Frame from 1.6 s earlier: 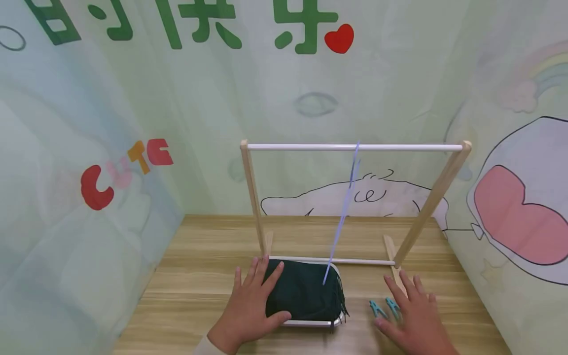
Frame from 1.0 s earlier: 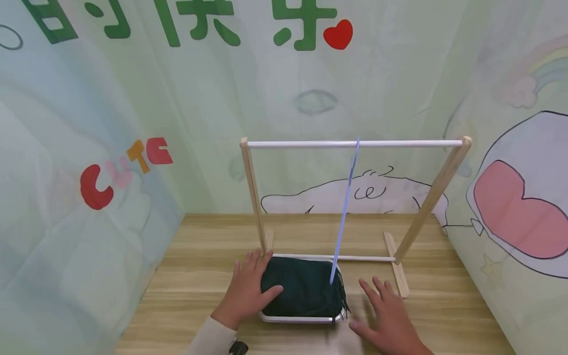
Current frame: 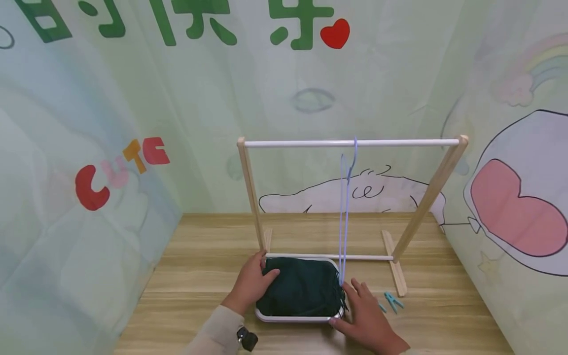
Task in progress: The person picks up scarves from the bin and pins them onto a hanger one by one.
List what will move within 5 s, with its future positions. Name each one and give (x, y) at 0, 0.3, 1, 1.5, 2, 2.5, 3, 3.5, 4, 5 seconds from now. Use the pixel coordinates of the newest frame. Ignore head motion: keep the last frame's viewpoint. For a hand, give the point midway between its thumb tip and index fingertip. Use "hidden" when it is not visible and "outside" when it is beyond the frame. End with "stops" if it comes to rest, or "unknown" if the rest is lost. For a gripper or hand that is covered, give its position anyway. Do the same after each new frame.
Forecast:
dark green fringed scarf: (301, 288) (301, 288) (302, 284) (301, 280) (296, 272) (287, 266) (293, 263) (298, 258) (313, 258) (334, 275)
light blue wire hanger: (345, 210) (345, 210) (345, 210) (345, 210) (345, 210) (357, 207) (362, 210) (355, 210) (357, 213) (329, 259)
left hand: (263, 259) (268, 271) (266, 254) (261, 242) (251, 227) (245, 210) (249, 200) (257, 190) (274, 190) (297, 195)
right hand: (323, 297) (321, 296) (323, 297) (322, 296) (322, 299) (360, 270) (370, 244) (373, 246) (387, 256) (381, 280)

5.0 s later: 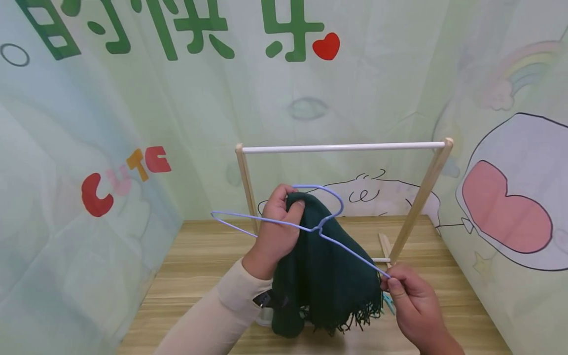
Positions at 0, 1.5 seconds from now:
dark green fringed scarf: (327, 271) (333, 286)
light blue wire hanger: (311, 244) (337, 230)
left hand: (292, 197) (284, 215)
right hand: (374, 277) (401, 264)

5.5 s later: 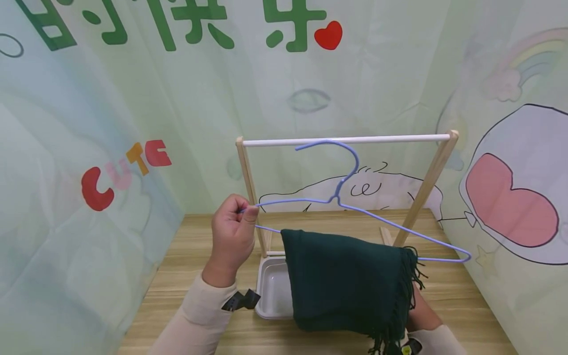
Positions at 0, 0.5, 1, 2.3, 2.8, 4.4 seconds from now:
dark green fringed scarf: (349, 283) (348, 283) (350, 278) (334, 271) stops
left hand: (244, 210) (251, 212) (258, 218) stops

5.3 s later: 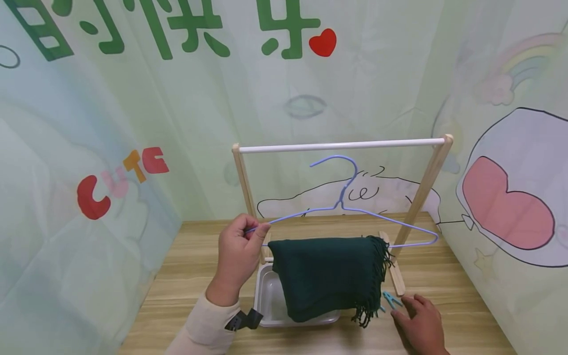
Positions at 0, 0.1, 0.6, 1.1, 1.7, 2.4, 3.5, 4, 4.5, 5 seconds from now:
turquoise clothespin: (391, 300) (391, 300) (393, 300) (393, 301) (396, 303) (401, 301) (424, 265) (442, 247) (451, 237) (436, 237)
right hand: (386, 302) (386, 302) (387, 303) (387, 305) (389, 304) (395, 300) (420, 264) (438, 247) (449, 237) (434, 239)

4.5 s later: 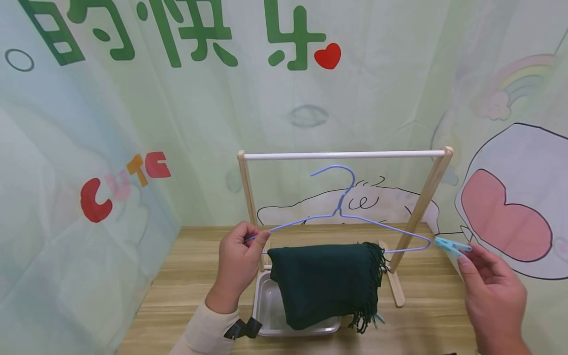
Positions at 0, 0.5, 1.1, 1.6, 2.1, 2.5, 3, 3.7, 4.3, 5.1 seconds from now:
dark green fringed scarf: (328, 284) (329, 284) (330, 285) (330, 286) (331, 288) (334, 289) (336, 290) (338, 292) (341, 291) (337, 286)
light blue wire hanger: (338, 233) (340, 233) (342, 233) (342, 235) (344, 237) (348, 237) (351, 239) stops
turquoise clothespin: (452, 247) (437, 246) (403, 246) (372, 246) (348, 249) (332, 247) (313, 249) (298, 254) (293, 257) (290, 258)
right hand: (450, 247) (435, 248) (404, 246) (372, 244) (345, 244) (329, 244) (309, 246) (291, 251) (285, 253) (279, 258)

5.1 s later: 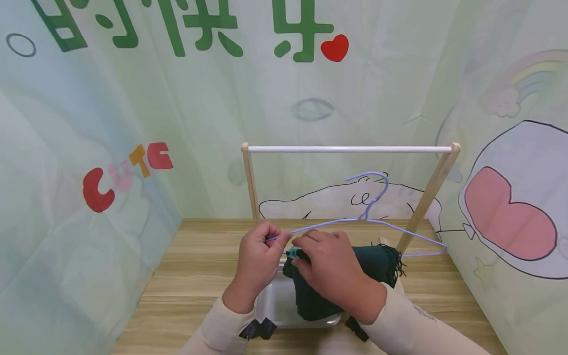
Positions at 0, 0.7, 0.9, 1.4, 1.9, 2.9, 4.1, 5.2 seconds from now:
light blue wire hanger: (359, 236) (353, 234) (351, 232) (350, 231) (349, 227) stops
turquoise clothespin: (381, 313) (381, 313) (381, 313) (381, 313) (381, 313) (381, 313) (383, 313) (406, 277)
right hand: (282, 252) (323, 248) (342, 249) (372, 265) (385, 280) (368, 307) (370, 317) (398, 280)

